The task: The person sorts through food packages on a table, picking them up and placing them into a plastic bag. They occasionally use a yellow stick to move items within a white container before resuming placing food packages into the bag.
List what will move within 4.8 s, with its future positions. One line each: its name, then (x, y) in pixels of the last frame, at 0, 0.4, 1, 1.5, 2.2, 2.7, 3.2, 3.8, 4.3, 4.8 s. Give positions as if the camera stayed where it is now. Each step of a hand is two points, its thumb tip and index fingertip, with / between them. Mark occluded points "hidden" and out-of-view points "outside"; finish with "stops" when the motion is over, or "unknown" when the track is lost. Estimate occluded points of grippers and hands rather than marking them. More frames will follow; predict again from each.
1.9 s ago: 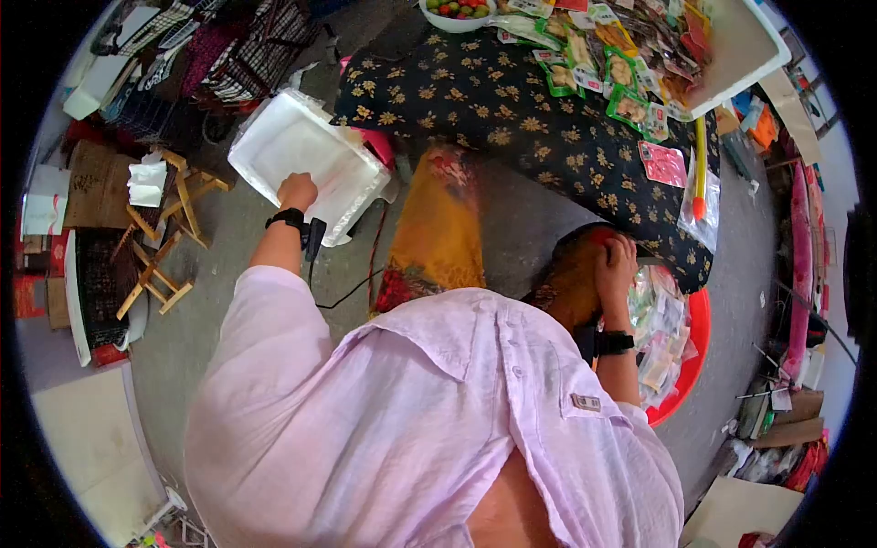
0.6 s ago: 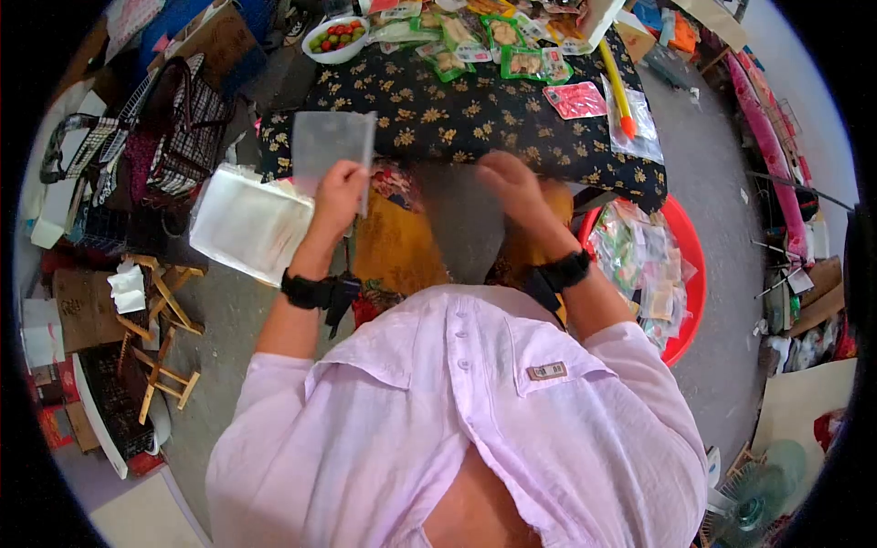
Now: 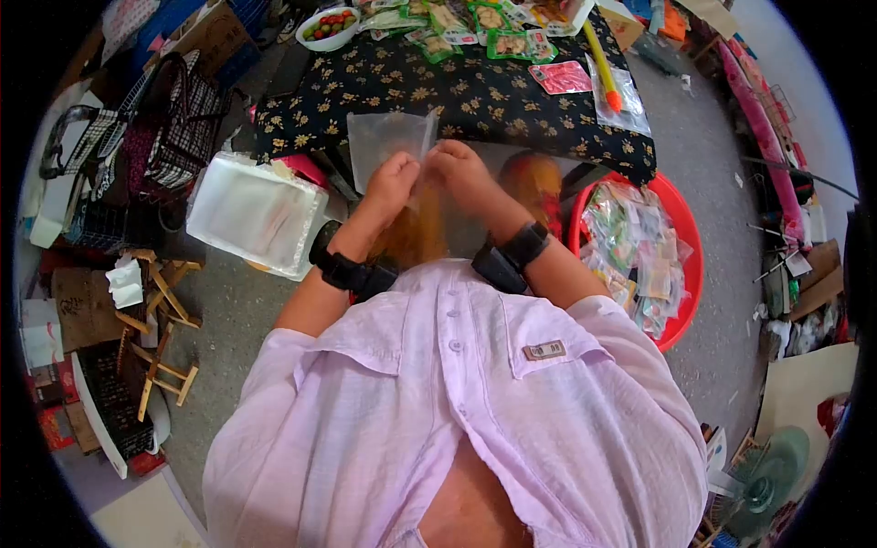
clear plastic zip bag: (389, 148) (388, 156) (358, 90) (377, 82) (376, 82) (385, 82) (387, 81) (380, 87) (389, 81) (391, 70)
green snack packet: (517, 45) (517, 45) (517, 45) (517, 45) (501, 45) (475, 81) (476, 95) (435, 86) (414, 83) (405, 75)
left hand: (416, 164)/(419, 175) (416, 174)/(415, 170) (366, 118)/(365, 103) (411, 113)/(418, 89) (413, 101)/(410, 101) (434, 93)/(428, 93) stops
right hand: (432, 155)/(427, 160) (429, 166)/(427, 167) (408, 119)/(408, 127) (454, 73)/(456, 74) (520, 40)/(519, 40) (514, 70)/(502, 76) (505, 82)/(503, 85) (454, 87)/(450, 88) (442, 87)/(440, 89) (428, 97)/(428, 98)

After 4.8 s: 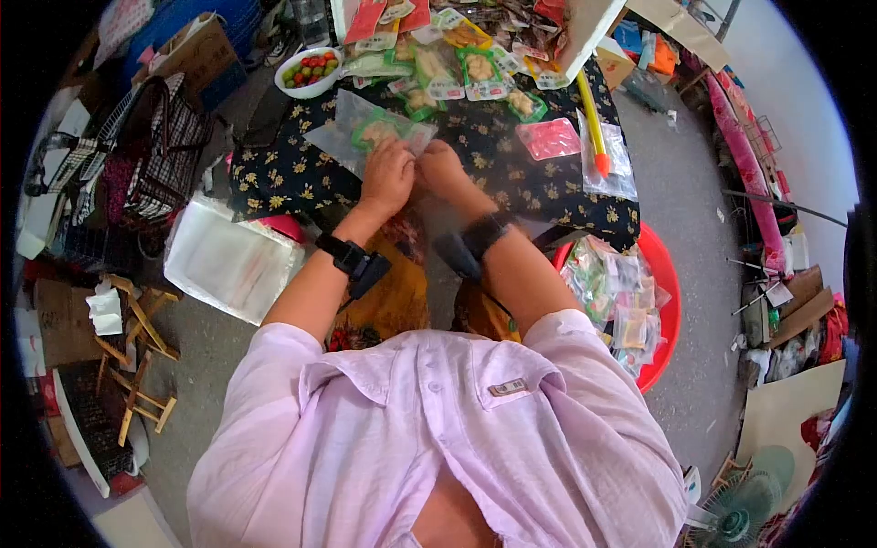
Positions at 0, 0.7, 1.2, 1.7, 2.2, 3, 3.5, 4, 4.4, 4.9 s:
clear plastic zip bag: (370, 134) (363, 133) (359, 132) (360, 138) (361, 145) (364, 151) (360, 152) (350, 151) (354, 151) (394, 178)
green snack packet: (385, 137) (380, 134) (379, 133) (378, 140) (376, 142) (368, 143) (359, 142) (353, 142) (359, 143) (409, 196)
green snack packet: (480, 71) (480, 71) (469, 81) (490, 120) (431, 188) (396, 171) (361, 168) (343, 162) (343, 161) (363, 204)
left hand: (410, 163)/(409, 159) (405, 169)/(400, 161) (407, 168)/(403, 159) (390, 176)/(386, 169) (394, 172)/(390, 172) (400, 189)/(398, 182) (388, 199)/(387, 194) (373, 212)/(367, 197) (361, 200)/(357, 199) (338, 127)/(350, 122)
right hand: (409, 164)/(408, 164) (490, 82)/(504, 79) (473, 99)/(480, 92) (505, 136)/(504, 127) (456, 185)/(455, 182) (428, 179)/(425, 175) (402, 200)/(406, 192) (384, 198)/(381, 185) (425, 165)/(421, 144) (459, 141)/(460, 131)

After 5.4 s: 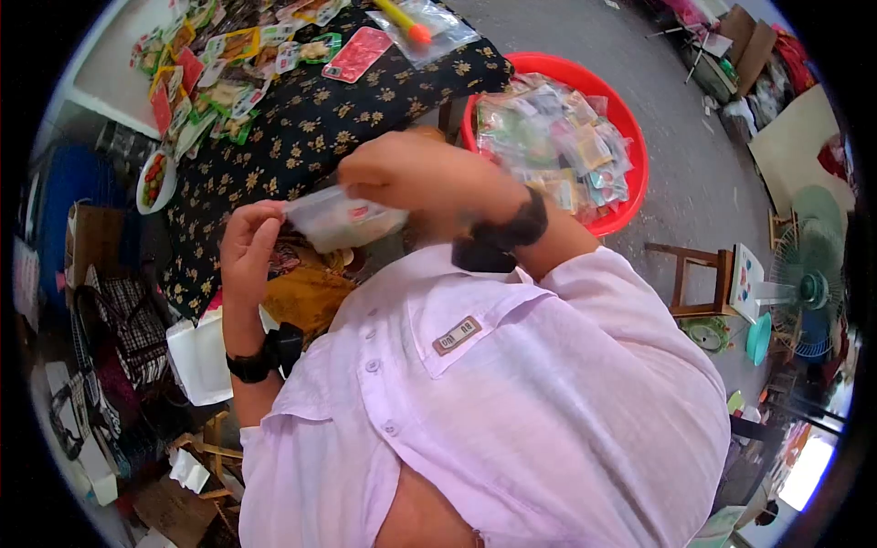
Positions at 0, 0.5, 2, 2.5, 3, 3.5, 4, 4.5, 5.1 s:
clear plastic zip bag: (345, 218) (525, 115) (486, 127) (486, 127) (486, 127) (486, 127) (486, 127) (486, 127) hidden
clear plastic zip bag: hidden hidden hidden (214, 353) (161, 324) (221, 230) (227, 236) (198, 202) (209, 192)
left hand: (271, 221)/(277, 215) (262, 272)/(254, 263) (227, 353)/(220, 354) (231, 357)/(233, 359) (184, 330)/(186, 329) (254, 212)/(254, 214) (263, 217)/(270, 214) (217, 211)/(212, 215) (247, 190)/(243, 191)
right hand: (357, 196)/(356, 188) (553, 99)/(555, 101) (396, 153)/(396, 138) (394, 154)/(392, 140) (353, 162)/(352, 150) (254, 208)/(256, 205) (255, 211)/(260, 216) (248, 191)/(253, 193) (250, 115)/(254, 100)

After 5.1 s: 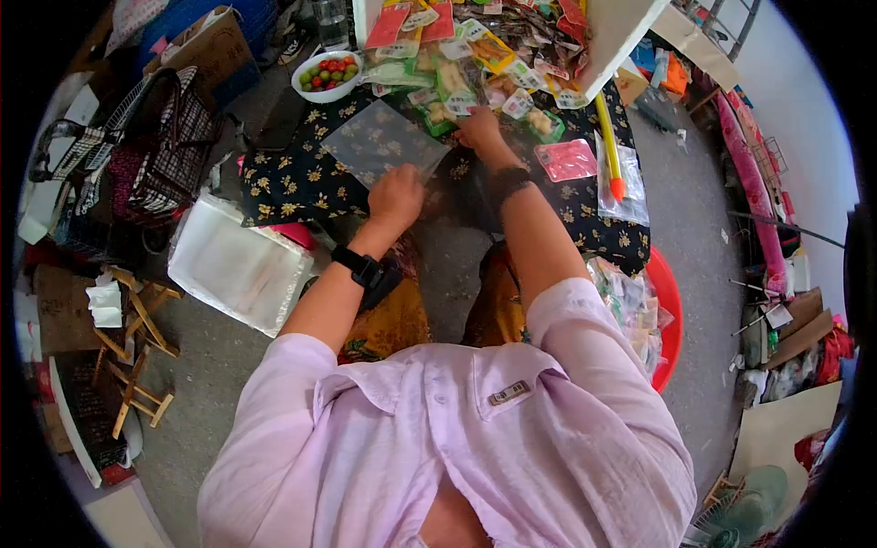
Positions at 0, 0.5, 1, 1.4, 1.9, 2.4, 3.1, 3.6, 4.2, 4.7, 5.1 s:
clear plastic zip bag: (384, 145) (379, 140) (385, 151) (385, 149) (385, 149) (381, 147) (382, 148) (395, 154) (397, 156) (402, 159) (400, 150)
green snack packet: (436, 114) (455, 133) (489, 181) (476, 177) (457, 181) (462, 187) (463, 180) (452, 188) (437, 176) (423, 168) (415, 150)
left hand: (416, 181)/(410, 177) (416, 181)/(409, 183) (419, 181)/(411, 183) (424, 181)/(416, 180) (422, 179)/(416, 181) (419, 184)/(415, 185) (420, 172)/(416, 171) (433, 177)/(430, 174) (440, 183)/(441, 167) (438, 189)/(442, 177) (432, 183)/(433, 167)
right hand: (456, 118)/(467, 108) (477, 138)/(480, 135) (505, 187)/(513, 179) (494, 173)/(517, 158) (478, 187)/(484, 154) (472, 197)/(481, 176) (468, 193)/(475, 187) (469, 208)/(461, 196) (461, 172)/(459, 165) (454, 188)/(454, 187) (464, 168)/(462, 164)

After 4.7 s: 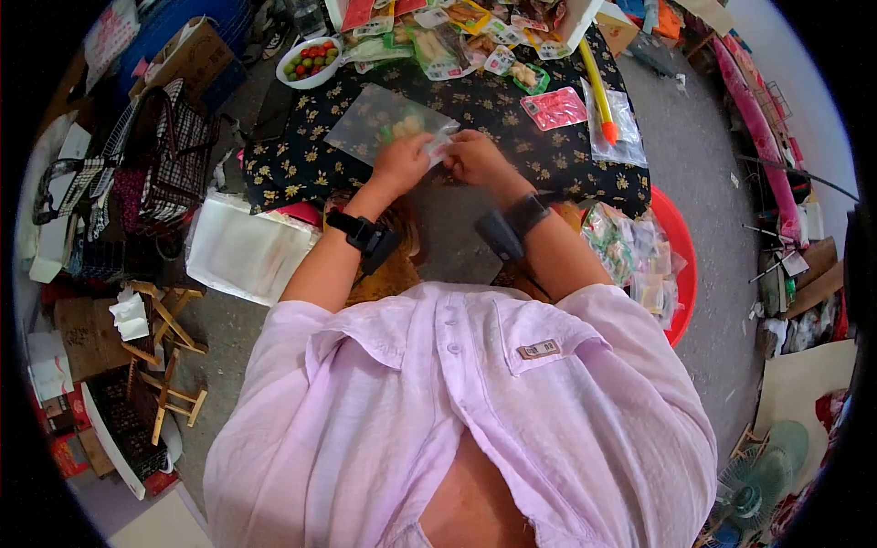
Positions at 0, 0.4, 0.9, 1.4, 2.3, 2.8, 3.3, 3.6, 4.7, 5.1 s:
green snack packet: (411, 133) (400, 118) (391, 117) stops
green snack packet: (521, 73) (521, 73) (518, 69) (467, 103) (460, 117) (482, 135) (463, 125) (448, 135) (410, 140) (393, 143)
left hand: (426, 150)/(430, 139) (421, 145)/(421, 130) (420, 149)/(420, 131) (421, 150)/(420, 132) (421, 140)/(415, 130) (406, 150)/(407, 138) (419, 142)/(415, 134) (415, 150)/(413, 143) (433, 156)/(429, 151) (430, 168)/(428, 159)
right hand: (443, 148)/(443, 146) (450, 127)/(448, 124) (513, 73)/(525, 66) (471, 97)/(485, 79) (478, 127)/(473, 115) (488, 145)/(482, 141) (466, 136)/(462, 130) (453, 171)/(453, 161) (433, 147)/(425, 147) (435, 169)/(431, 161)

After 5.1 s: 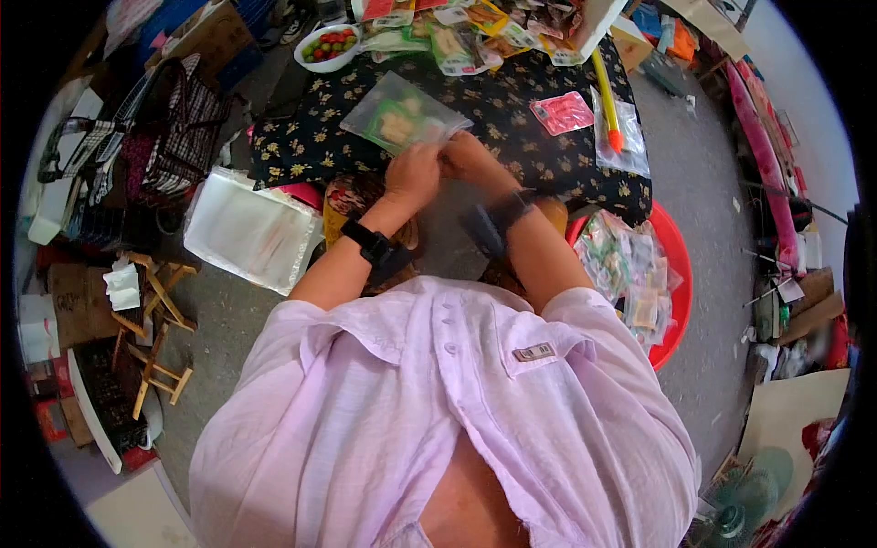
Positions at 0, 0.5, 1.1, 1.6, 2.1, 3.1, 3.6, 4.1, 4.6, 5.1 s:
clear plastic zip bag: (403, 116) (402, 121) (398, 112) (459, 184) (517, 209) (649, 279) hidden hidden hidden hidden
clear plastic zip bag: hidden hidden hidden hidden hidden hidden hidden hidden (243, 221) (256, 205)
green snack packet: (400, 105) (406, 110) (372, 111) hidden hidden hidden hidden hidden hidden hidden
left hand: (436, 156)/(436, 147) (413, 164)/(417, 144) (377, 72)/(377, 73) (440, 135)/(445, 136) (450, 160)/(460, 160) (366, 187)/(367, 187) (340, 190)/(342, 188) (254, 232)/(245, 223) (257, 239)/(255, 243) (260, 226)/(266, 226)
right hand: (441, 160)/(438, 151) (437, 161)/(436, 154) (489, 119)/(491, 109) (483, 151)/(489, 140) (555, 205)/(554, 197) (676, 284)/(675, 286) (609, 233)/(609, 232) (533, 209)/(535, 200) (528, 204)/(527, 197) (507, 202)/(508, 195)

